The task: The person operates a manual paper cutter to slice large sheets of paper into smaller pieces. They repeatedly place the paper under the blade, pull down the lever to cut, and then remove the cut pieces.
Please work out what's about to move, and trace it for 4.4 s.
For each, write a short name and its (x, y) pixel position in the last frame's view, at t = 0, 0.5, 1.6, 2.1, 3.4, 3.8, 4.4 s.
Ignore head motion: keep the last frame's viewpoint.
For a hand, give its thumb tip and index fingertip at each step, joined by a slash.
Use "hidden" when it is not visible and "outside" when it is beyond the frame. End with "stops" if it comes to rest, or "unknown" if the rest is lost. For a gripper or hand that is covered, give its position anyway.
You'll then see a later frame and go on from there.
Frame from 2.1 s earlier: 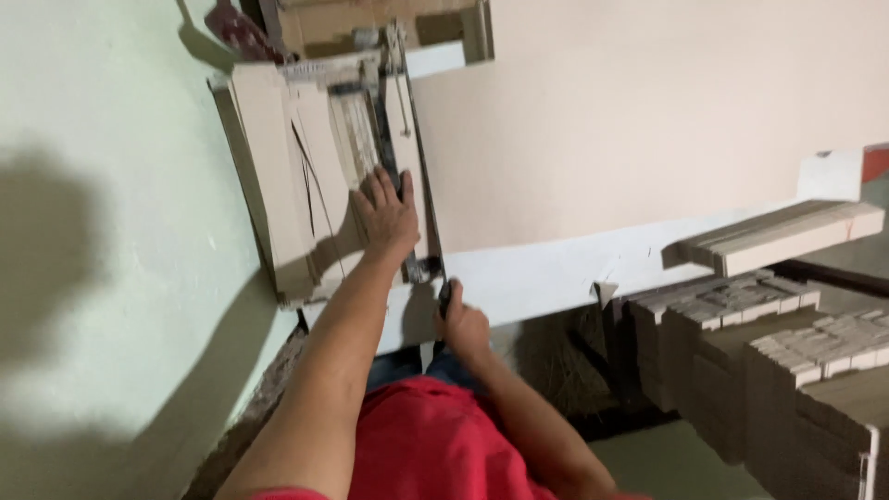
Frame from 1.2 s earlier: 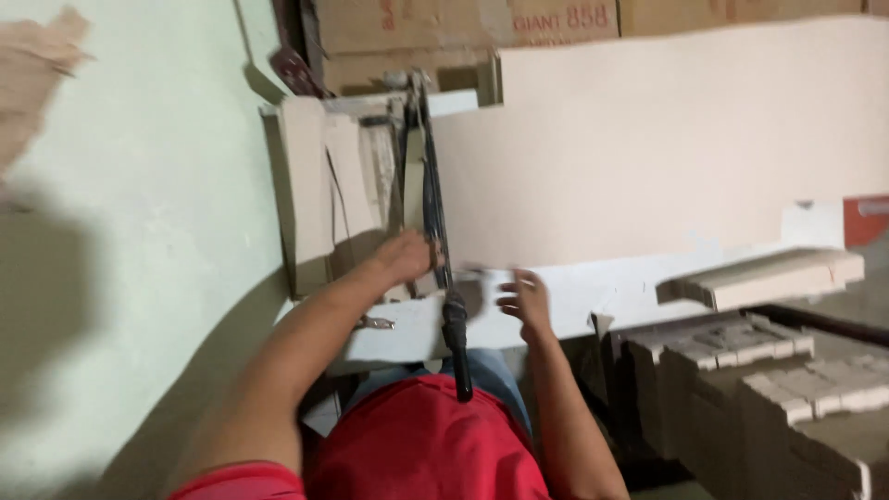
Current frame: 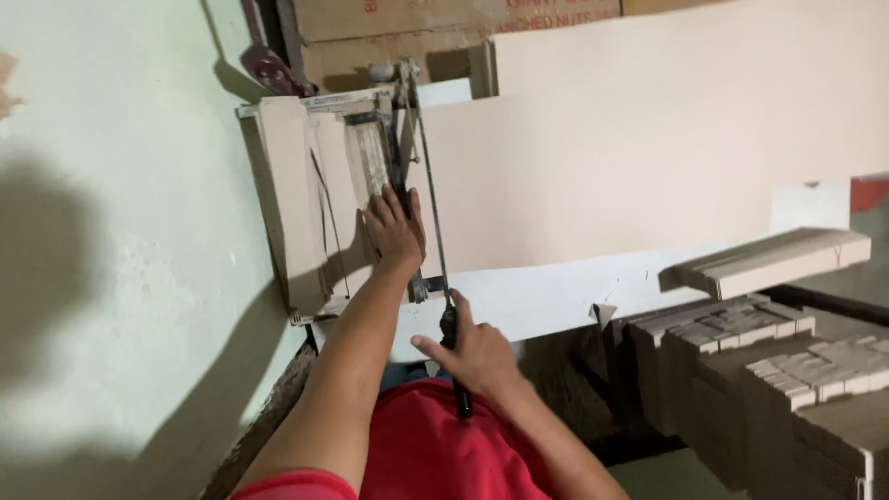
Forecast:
large beige paper sheet: (590, 175) (590, 175) (600, 204) (582, 177) (591, 175) (594, 175) (576, 182)
beige paper strip: hidden (420, 187) (376, 222) hidden hidden hidden hidden
beige paper strip: hidden hidden hidden hidden (423, 190) (424, 199) (357, 206)
left hand: (428, 250)/(404, 201) (420, 258)/(412, 194) (402, 277)/(395, 285) (429, 252)/(417, 192) (426, 253)/(429, 246) (431, 229)/(431, 232) (401, 261)/(404, 233)
right hand: (429, 336)/(455, 295) (445, 328)/(457, 304) (537, 273)/(540, 277) (512, 258)/(510, 261) (540, 254)/(551, 259) (564, 250)/(564, 266) (526, 260)/(524, 262)

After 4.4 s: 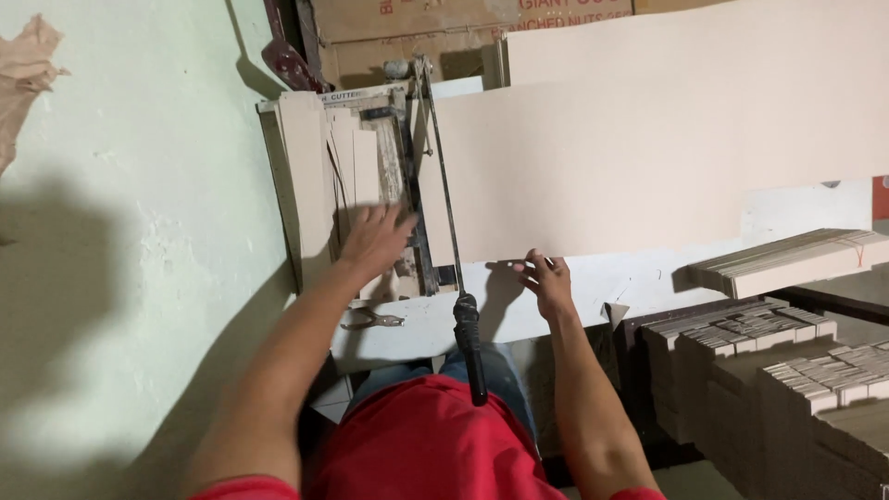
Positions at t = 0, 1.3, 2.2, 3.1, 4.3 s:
large beige paper sheet: (583, 169) (576, 168) (576, 168) (576, 168) (700, 189)
beige paper strip: hidden hidden hidden (421, 200) (348, 195)
left hand: (408, 248)/(412, 220) (434, 255)/(430, 251) (432, 244)/(416, 185) (437, 261)/(424, 268) (394, 247)/(378, 224)
right hand: (533, 250)/(532, 252) (530, 259)/(542, 260) (490, 262)/(495, 263) (522, 279)/(529, 273) outside

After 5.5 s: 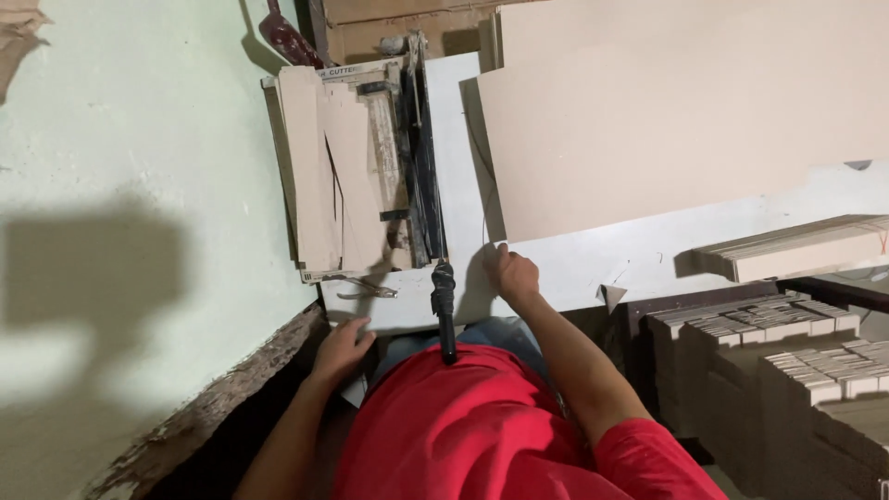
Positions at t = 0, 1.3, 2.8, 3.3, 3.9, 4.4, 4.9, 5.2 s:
large beige paper sheet: (632, 139) (567, 179) (559, 139) (559, 139) (544, 156) (548, 142) stops
beige paper strip: hidden hidden (422, 149) (426, 166) (351, 162) hidden hidden hidden
left hand: (374, 332)/(370, 318) (378, 302)/(376, 288) (424, 214)/(417, 160) (425, 217)/(435, 196) (374, 212)/(380, 195) (425, 218)/(414, 161) (425, 220)/(416, 160) (442, 225)/(442, 212)
right hand: (503, 271)/(504, 253) (513, 252)/(517, 258) (444, 300)/(452, 259) (436, 282)/(452, 262) (512, 238)/(512, 249) (479, 233)/(478, 249) (441, 298)/(454, 259) (459, 258)/(458, 248)

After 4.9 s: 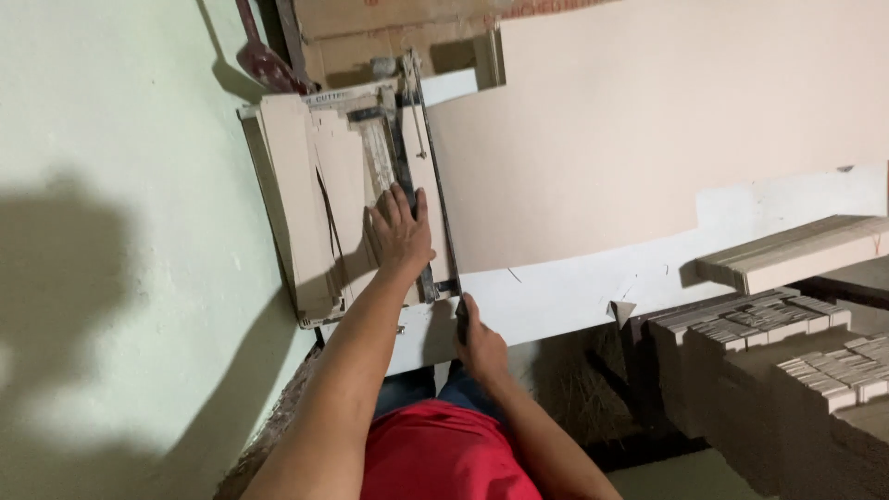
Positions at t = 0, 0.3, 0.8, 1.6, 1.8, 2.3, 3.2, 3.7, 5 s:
paper cutter blade lever with black handle: (454, 264) (462, 284) (462, 284) (462, 284) (462, 284) (455, 260) (463, 282) stops
large beige paper sheet: (567, 169) (567, 169) (571, 182) (540, 172) (538, 167) (555, 166) (556, 166) (541, 178) (549, 170)
beige paper strip: (428, 187) (426, 193) (353, 209) hidden hidden hidden hidden hidden hidden
beige paper strip: hidden hidden hidden hidden hidden (426, 180) (400, 203) (350, 199) hidden
left hand: (433, 254)/(420, 192) (449, 256)/(445, 240) (375, 255)/(373, 245) (436, 247)/(423, 192) (430, 250)/(417, 188) (430, 251)/(422, 187) (435, 272)/(429, 274) (414, 249)/(415, 209) (431, 241)/(429, 245)
right hand: (458, 336)/(468, 295) (488, 307)/(480, 289) (556, 257)/(558, 266) (520, 257)/(519, 263) (514, 253)/(513, 265) (458, 322)/(469, 293) (544, 248)/(560, 258) (518, 258)/(515, 263) (526, 269)/(537, 274)

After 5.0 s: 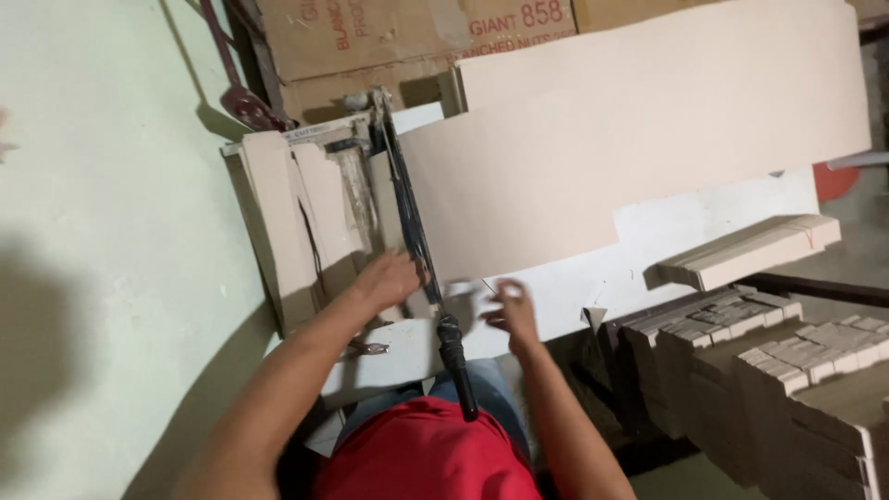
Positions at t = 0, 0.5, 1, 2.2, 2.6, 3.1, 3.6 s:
large beige paper sheet: (510, 190) (494, 196) (494, 191) (494, 191) (503, 199) (485, 189) (485, 189)
beige paper strip: (389, 222) (328, 220) hidden hidden hidden hidden hidden
beige paper strip: hidden hidden hidden (401, 223) (345, 237) (344, 223) (344, 223)
left hand: (406, 263)/(405, 266) (383, 274)/(384, 244) (411, 282)/(394, 216) (401, 254)/(412, 245) (366, 301)/(368, 300) (413, 270)/(396, 220) (415, 283)/(395, 215)
right hand: (496, 282)/(507, 287) (491, 273)/(492, 280) (437, 334)/(457, 298) (463, 322)/(463, 301) (530, 259)/(529, 272) (492, 266)/(494, 268) (425, 373)/(449, 313)

